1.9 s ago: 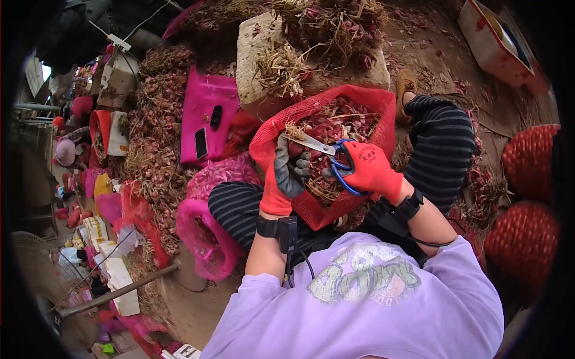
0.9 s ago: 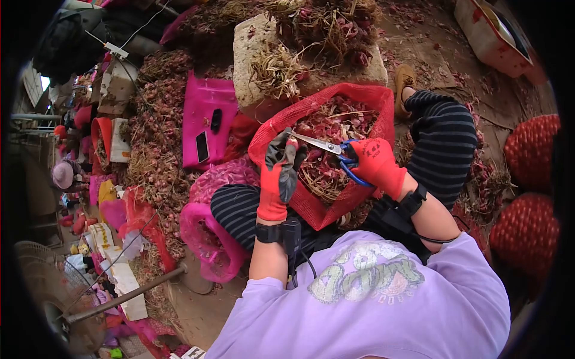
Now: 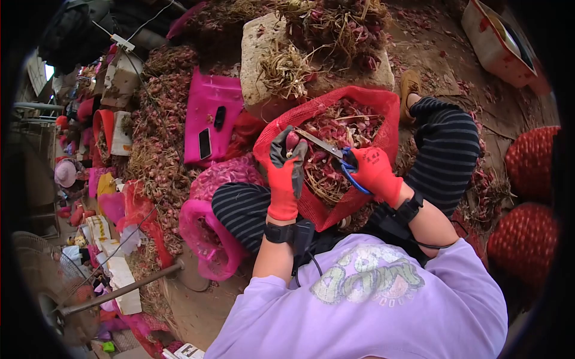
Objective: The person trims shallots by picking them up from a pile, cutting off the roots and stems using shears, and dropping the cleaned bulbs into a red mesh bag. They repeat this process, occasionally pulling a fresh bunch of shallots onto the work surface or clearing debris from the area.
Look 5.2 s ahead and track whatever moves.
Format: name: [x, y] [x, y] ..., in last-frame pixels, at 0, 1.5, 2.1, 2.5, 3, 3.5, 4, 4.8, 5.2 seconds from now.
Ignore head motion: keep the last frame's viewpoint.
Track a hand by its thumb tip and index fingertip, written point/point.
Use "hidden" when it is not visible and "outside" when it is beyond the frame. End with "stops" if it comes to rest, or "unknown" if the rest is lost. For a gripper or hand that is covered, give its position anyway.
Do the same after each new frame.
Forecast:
blue-handled shears: [338, 153] [340, 136] [329, 150] [341, 126] [353, 119] [357, 117] [343, 130] [360, 61] [351, 80]
red shallot: [292, 140] [314, 147] [303, 140] [323, 150] [327, 138] [316, 139] [253, 163] hidden hidden
left hand: [297, 153]/[286, 133] [314, 158]/[314, 138] [294, 142]/[305, 142] [310, 151]/[310, 145] [324, 170]/[327, 158] [321, 156]/[314, 136] [253, 176]/[245, 160] [313, 91]/[315, 71] [361, 64]/[360, 57]
right hand: [344, 166]/[348, 159] [324, 149]/[317, 144] [327, 162]/[327, 157] [337, 143]/[331, 143] [347, 139]/[331, 140] [340, 141]/[330, 126] [339, 145]/[335, 141] [372, 93]/[381, 72] [365, 106]/[367, 88]

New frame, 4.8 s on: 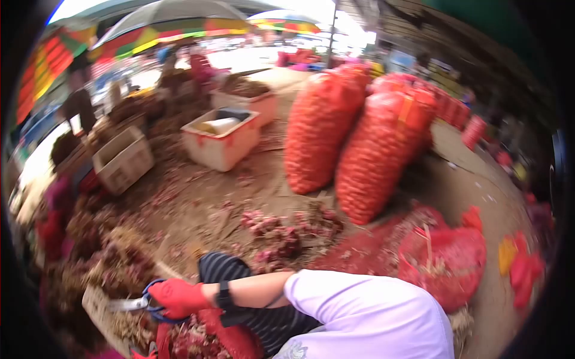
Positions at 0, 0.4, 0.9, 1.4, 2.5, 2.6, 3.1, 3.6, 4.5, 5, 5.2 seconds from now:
blue-handled shears: [142, 303] [157, 308] [144, 303] [138, 302] [152, 335] [151, 340] [150, 344] [143, 337] [167, 344] stops
red shallot: hidden hidden hidden hidden [131, 355] [134, 358] outside outside outside stops
small shallot bunch with dry stalks: hidden hidden hidden [108, 317] [114, 332] [116, 338] stops
left hand: [151, 333]/[140, 320] [156, 286]/[151, 282] [113, 331]/[111, 332] [126, 334]/[119, 334] [126, 355]/[127, 352] [129, 358]/[132, 357] [133, 358]/[137, 358] outside/[162, 357] outside/[198, 358] outside outside/[187, 356]
right hand: [164, 312]/[155, 297] [179, 314]/[169, 302] [169, 311]/[164, 304] [151, 310]/[144, 294] [157, 337]/[166, 336] [154, 341]/[167, 344] [153, 344]/[161, 349] [162, 352]/[159, 347] [179, 353]/[176, 352] [181, 352]/[174, 346] [179, 351]/[176, 346]

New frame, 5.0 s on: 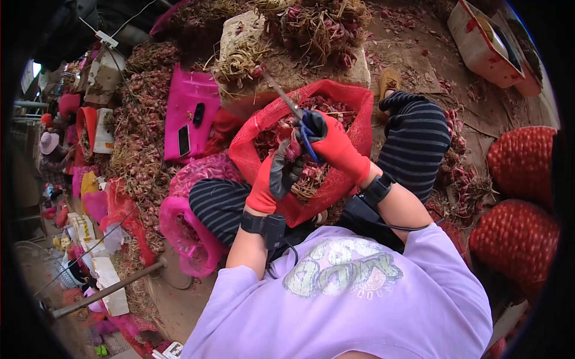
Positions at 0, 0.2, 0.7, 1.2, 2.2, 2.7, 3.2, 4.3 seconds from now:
blue-handled shears: [298, 115] [302, 114] [307, 117] [295, 126] [302, 120] [296, 122] [313, 107] [302, 145]
red shallot: [293, 150] [292, 150] [295, 143] [289, 153] [284, 139] [281, 137] [288, 143] [261, 139]
left hand: [283, 143]/[293, 149] [284, 143]/[294, 142] [286, 148]/[290, 141] [287, 159]/[285, 144] [278, 149]/[276, 137] [279, 147]/[281, 136] [281, 137]/[295, 128] [257, 147]/[255, 135]
right hand: [298, 134]/[299, 123] [298, 132]/[299, 124] [301, 127]/[302, 121] [299, 142]/[299, 145] [300, 141]/[294, 134] [290, 138]/[294, 135] [302, 131]/[298, 131] [304, 166]/[311, 153]

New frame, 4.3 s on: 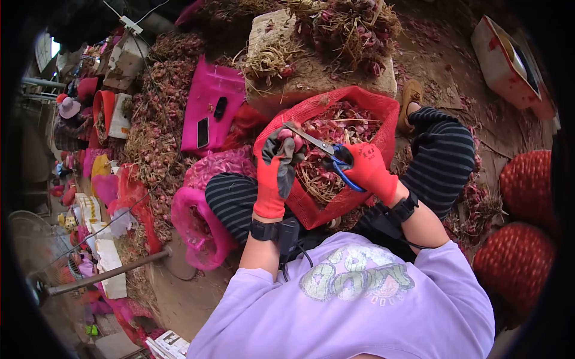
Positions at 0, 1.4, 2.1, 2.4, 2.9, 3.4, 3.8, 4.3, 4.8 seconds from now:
blue-handled shears: [329, 149] [325, 153] [327, 141] [342, 126] [353, 88] [318, 87] [319, 93] [311, 99] [311, 80]
red shallot: hidden hidden hidden hidden hidden hidden [273, 102] [270, 99] [261, 110]
small shallot bunch with dry stalks: [270, 61] [270, 61] [270, 61] [270, 61] [262, 53] [291, 62] [289, 68] [278, 69] [292, 52]
left hand: [286, 146]/[284, 134] [274, 147]/[278, 135] [180, 228]/[182, 223] [204, 167]/[207, 158] [281, 60]/[269, 69] [288, 88]/[289, 86] [268, 87]/[276, 90] [268, 96]/[261, 90] [250, 107]/[261, 105]
right hand: [329, 170]/[336, 157] [332, 170]/[335, 161] [337, 155]/[340, 139] [357, 137]/[362, 119] [361, 107]/[368, 93] [320, 97]/[332, 97] [316, 99]/[325, 104] [312, 106]/[307, 112] [310, 98]/[314, 92]

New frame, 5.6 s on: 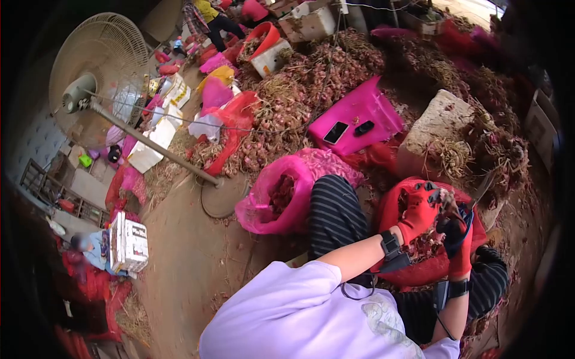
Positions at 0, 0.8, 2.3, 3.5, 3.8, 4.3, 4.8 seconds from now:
red shallot: [445, 197] [445, 202] [453, 209] [446, 204] [446, 200] [452, 203] [451, 207]
left hand: [436, 203]/[436, 189] [437, 202]/[435, 193] [440, 219]/[443, 197] [438, 207]/[440, 203] [436, 208]/[437, 202] [440, 212]/[439, 197] [432, 198]/[441, 199]
right hand: [455, 218]/[452, 212] [450, 215]/[449, 204] [455, 208]/[453, 202] [454, 205]/[456, 196] [457, 198]/[452, 194] [452, 214]/[455, 200] [461, 204]/[454, 203]

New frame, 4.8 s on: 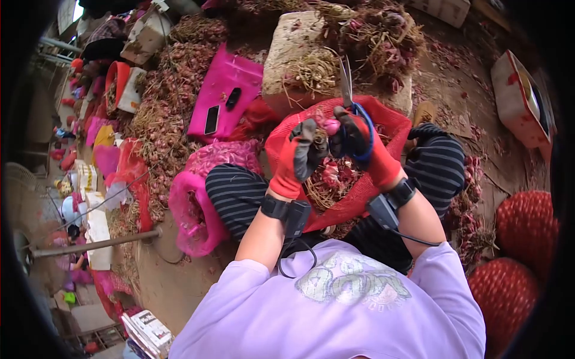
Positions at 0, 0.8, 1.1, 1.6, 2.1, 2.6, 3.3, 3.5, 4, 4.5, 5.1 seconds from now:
blue-handled shears: [349, 103] [329, 115] [351, 104] [334, 116] [320, 127] [351, 104] [344, 115] [341, 135] [338, 149] stops
red shallot: [330, 126] [321, 125] [324, 128] [321, 127] [310, 140] [311, 144] [313, 136] [288, 126] [300, 138] [302, 134] [293, 138]
left hand: [299, 132]/[313, 126] [314, 129]/[315, 115] [293, 131]/[301, 122] [311, 137]/[312, 126] [300, 143]/[309, 142] [300, 151]/[306, 137] [298, 143]/[302, 127] [274, 137]/[274, 120] [299, 153]/[297, 128] [299, 148]/[296, 121] [285, 143]/[290, 123]
right hand: [340, 116]/[332, 120] [321, 133]/[326, 118] [340, 121]/[333, 116] [329, 130]/[328, 123] [317, 143]/[323, 131] [341, 122]/[337, 121] [331, 136]/[333, 132] [335, 161]/[349, 137] [338, 167]/[351, 147] [338, 169]/[347, 159] [347, 172]/[355, 154]

